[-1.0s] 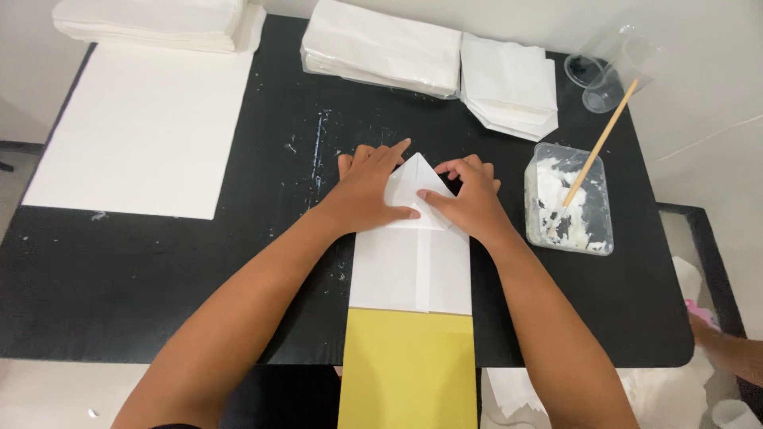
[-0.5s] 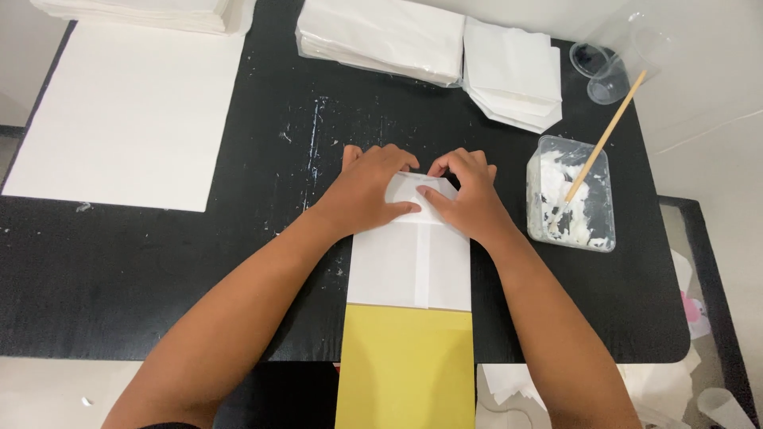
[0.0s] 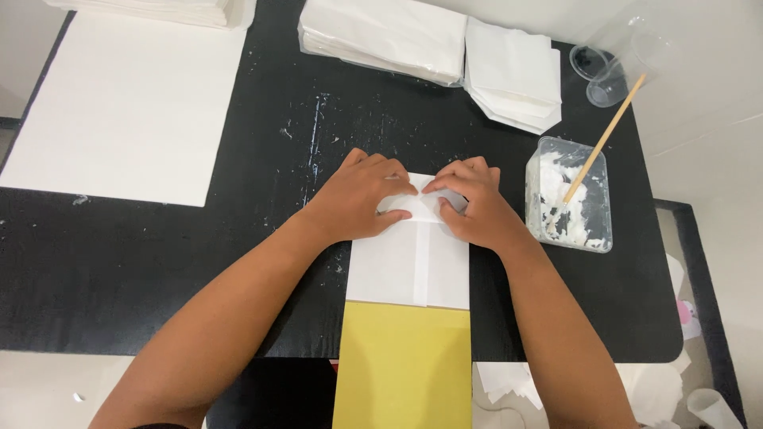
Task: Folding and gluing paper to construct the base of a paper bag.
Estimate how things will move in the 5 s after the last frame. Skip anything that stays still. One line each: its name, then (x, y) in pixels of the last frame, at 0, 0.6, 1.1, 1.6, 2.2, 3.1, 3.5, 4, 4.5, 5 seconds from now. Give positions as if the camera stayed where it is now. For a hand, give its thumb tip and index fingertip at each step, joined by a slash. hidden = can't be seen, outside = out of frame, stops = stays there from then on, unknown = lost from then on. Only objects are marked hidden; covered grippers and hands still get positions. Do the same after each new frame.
white paper bag: (410, 243) (407, 243) (405, 244) (404, 244) (406, 245) (406, 248) (407, 245) (408, 242) (409, 249) (443, 216)
yellow cardboard template: (407, 317) (406, 316) (406, 315) (406, 315) (407, 316) (407, 315) (407, 315) (406, 314) (399, 333) (376, 295)
left hand: (410, 218)/(411, 194) (408, 216)/(404, 208) (404, 214)/(395, 186) (406, 219)/(398, 194) (409, 219)/(404, 196) (402, 229)/(407, 203) (387, 221)/(405, 206) (393, 221)/(395, 165) (403, 182)/(406, 149) (341, 109)/(389, 112)
right hand: (441, 202)/(428, 198) (442, 207)/(427, 212) (439, 205)/(418, 201) (443, 198)/(427, 195) (439, 201)/(422, 202) (438, 200)/(423, 204) (440, 203)/(420, 206) (432, 233)/(435, 176) (445, 205)/(454, 166) (522, 158)/(518, 152)

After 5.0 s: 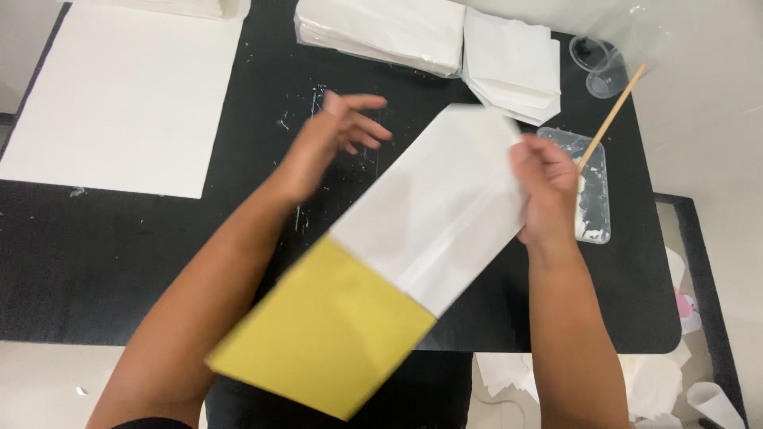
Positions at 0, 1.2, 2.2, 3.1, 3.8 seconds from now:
white paper bag: (435, 203) (408, 118) (553, 23) (449, 60) (449, 60)
yellow cardboard template: (372, 286) (317, 129) (246, 66) (256, 76) (391, 146)
left hand: (334, 97)/(383, 102) (236, 126)/(232, 111) (160, 93)/(165, 83) (163, 92)/(171, 99) (160, 172)/(271, 154)
right hand: (518, 148)/(514, 142) (509, 143)/(504, 147) (594, 132)/(613, 97) (512, 82)/(554, 66) (445, 153)/(435, 137)

